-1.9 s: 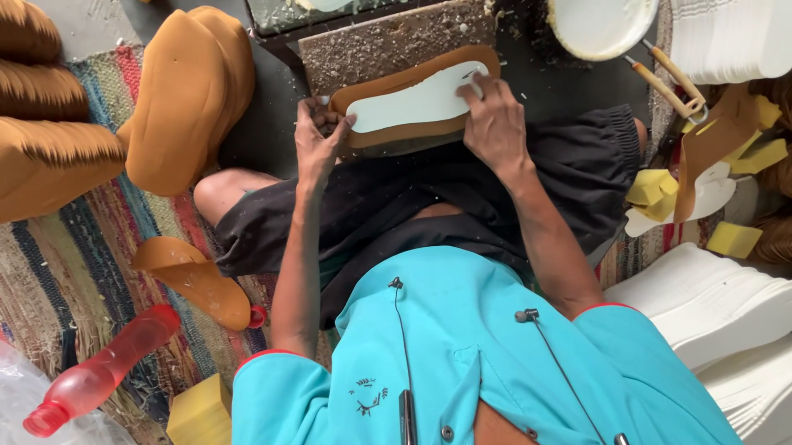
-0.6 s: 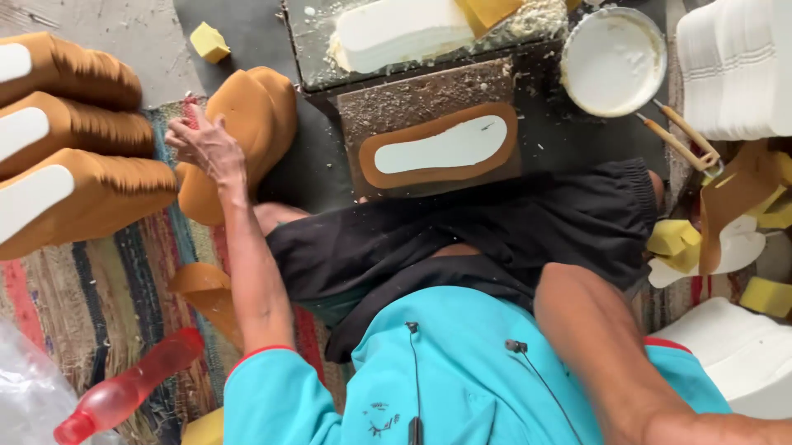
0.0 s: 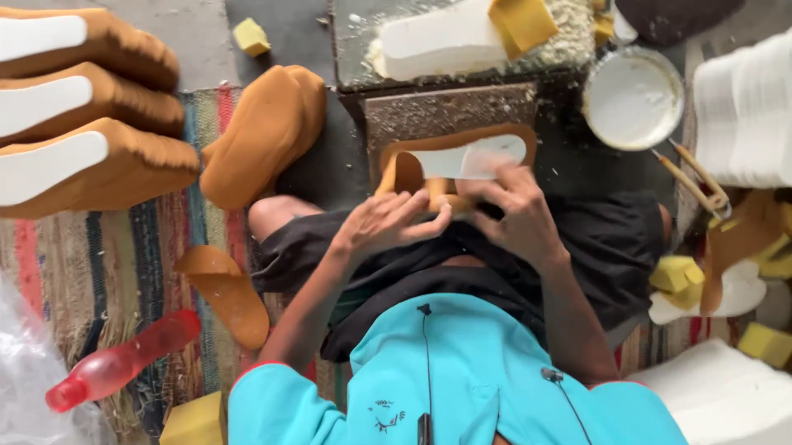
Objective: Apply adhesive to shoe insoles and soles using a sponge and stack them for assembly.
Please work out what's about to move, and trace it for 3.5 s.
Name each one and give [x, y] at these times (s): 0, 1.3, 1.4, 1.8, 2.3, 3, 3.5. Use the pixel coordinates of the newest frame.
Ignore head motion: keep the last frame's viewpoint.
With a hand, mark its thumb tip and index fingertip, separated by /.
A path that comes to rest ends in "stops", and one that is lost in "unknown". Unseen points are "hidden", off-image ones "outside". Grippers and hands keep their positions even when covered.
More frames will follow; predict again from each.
yellow glue sponge: [522, 25] hidden hidden hidden hidden [504, 61] [685, 91]
brown sole sheet: [423, 192] [454, 151] [447, 156] [447, 154] [478, 141] stops
white insole: [443, 37] [443, 37] [443, 37] [442, 39] [441, 40] [472, 19] [477, 26]
left hand: [413, 205]/[430, 196] [382, 174]/[372, 157] [380, 174]/[368, 163] [380, 172]/[366, 160] [375, 74]/[377, 44] [383, 76]/[378, 44] [384, 73]/[389, 59]
right hand: [464, 210]/[475, 176] [502, 134]/[516, 123] [495, 141]/[514, 128] [437, 266]/[437, 264] unknown

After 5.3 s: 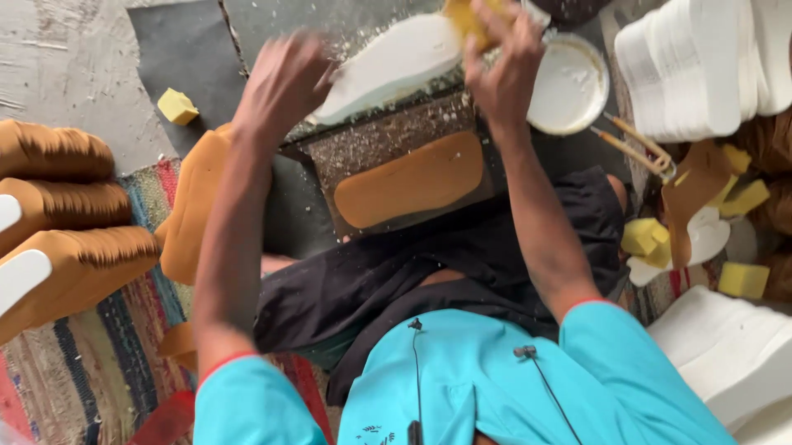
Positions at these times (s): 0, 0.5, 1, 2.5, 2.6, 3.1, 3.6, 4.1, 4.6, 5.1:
yellow glue sponge: [473, 20] [338, 136] [435, 60] [447, 58] stops
white insole: [386, 64] [385, 66] [384, 68] [375, 200] [402, 213] [409, 180] [410, 182] [413, 180] [403, 193] [403, 193]
right hand: [475, 34]/[466, 3] [340, 166]/[332, 138] [434, 90]/[424, 63] [444, 171]/[447, 146] [461, 181]/[468, 161] [460, 148]/[476, 129] [470, 180]/[449, 164] [467, 202]/[421, 177] [555, 184]/[556, 167] [562, 172]/[557, 166]

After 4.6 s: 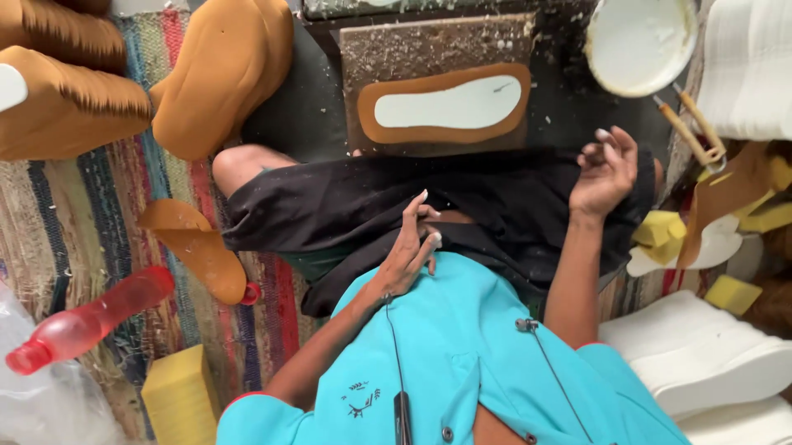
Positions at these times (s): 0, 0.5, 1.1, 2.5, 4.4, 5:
yellow glue sponge: outside outside hidden hidden outside [635, 106]
brown sole sheet: [210, 74] [210, 74] [435, 178] [450, 101] [471, 96] [471, 96]
left hand: [437, 232]/[422, 189] [254, 62]/[237, 45] [404, 179]/[423, 167] [364, 116]/[357, 101] [398, 19]/outside outside
right hand: [600, 145]/[608, 127] [611, 134]/[607, 126] [452, 185]/[478, 140] [515, 82]/[542, 78] outside [636, 125]/[640, 111]

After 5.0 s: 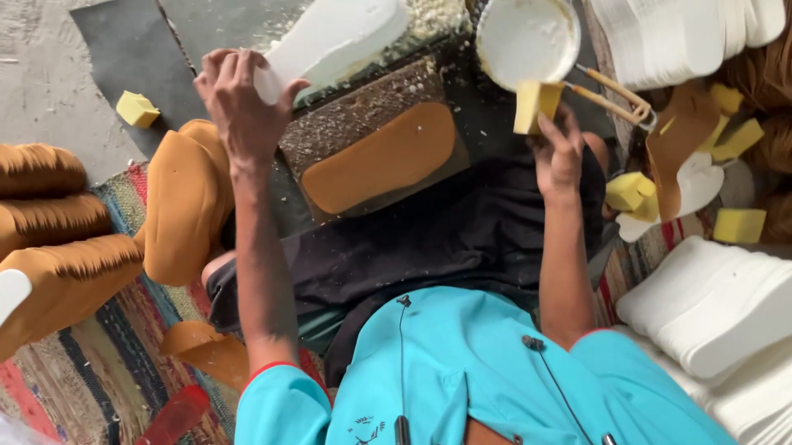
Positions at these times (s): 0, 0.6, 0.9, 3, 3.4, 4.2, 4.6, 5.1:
yellow glue sponge: [536, 106] [529, 32] [381, 10] [381, 18] hidden hidden hidden hidden
white insole: [332, 43] [329, 47] [315, 47] [229, 100] [338, 196] [380, 158] stops
left hand: [312, 83]/[262, 65] [280, 109]/[257, 58] [266, 107]/[275, 93] [167, 158]/[164, 154] [260, 232]/[256, 227] [325, 181]/[295, 170] [328, 175]/[302, 167] [330, 176]/[298, 162]
right hand: [547, 120]/[548, 106] [531, 43]/[542, 17] [375, 40]/[379, 18] [374, 27]/outside [411, 144]/[407, 129] [428, 128]/[445, 109] [441, 136]/[432, 136] [437, 170]/[392, 151]

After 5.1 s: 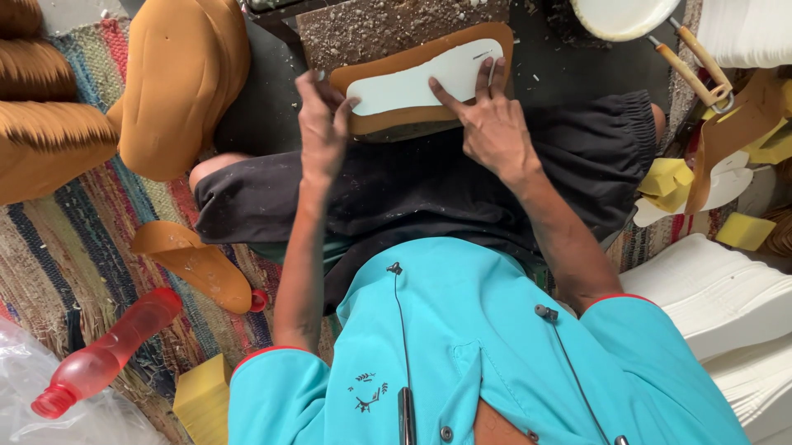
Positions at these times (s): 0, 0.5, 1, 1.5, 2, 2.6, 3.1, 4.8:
brown sole sheet: [167, 84] [167, 84] [158, 96] [401, 175] [438, 50] [422, 47] [446, 50] [446, 50]
left hand: [353, 92]/[319, 66] [207, 90]/[180, 77] [133, 137]/[118, 151] [317, 199]/[329, 174] [323, 99]/[319, 75] [329, 75]/[304, 49] outside unknown
right hand: [473, 112]/[430, 77] [426, 180]/[428, 188] [409, 234]/[389, 226] [437, 179]/[445, 152] [489, 37]/[491, 25] [512, 10]/[539, 6] outside outside

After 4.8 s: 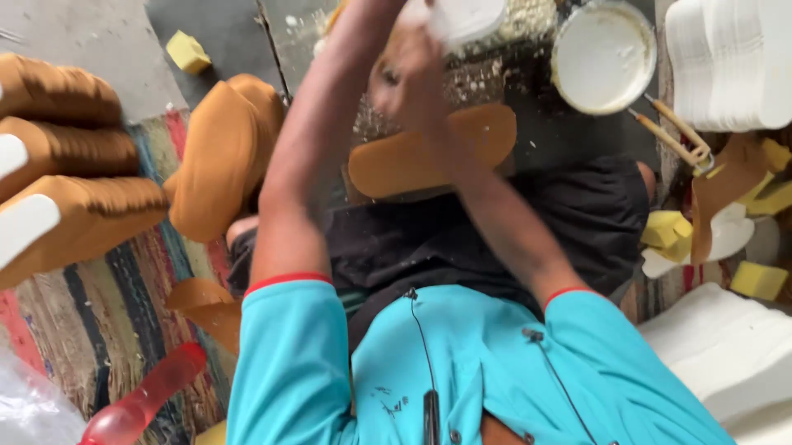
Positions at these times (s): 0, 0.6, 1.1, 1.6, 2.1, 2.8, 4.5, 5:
yellow glue sponge: [337, 17] [423, 39] [433, 21] stops
white insole: hidden [382, 46] [335, 100] [379, 180] [421, 164] [420, 158] [408, 150] [408, 150]
right hand: [376, 66]/[385, 50] [431, 72]/[426, 43] [433, 67]/[446, 33] [451, 144]/[454, 120] [479, 136]/[498, 118] [477, 173]/[439, 143] [624, 282]/[626, 283] [425, 207]/[434, 197]

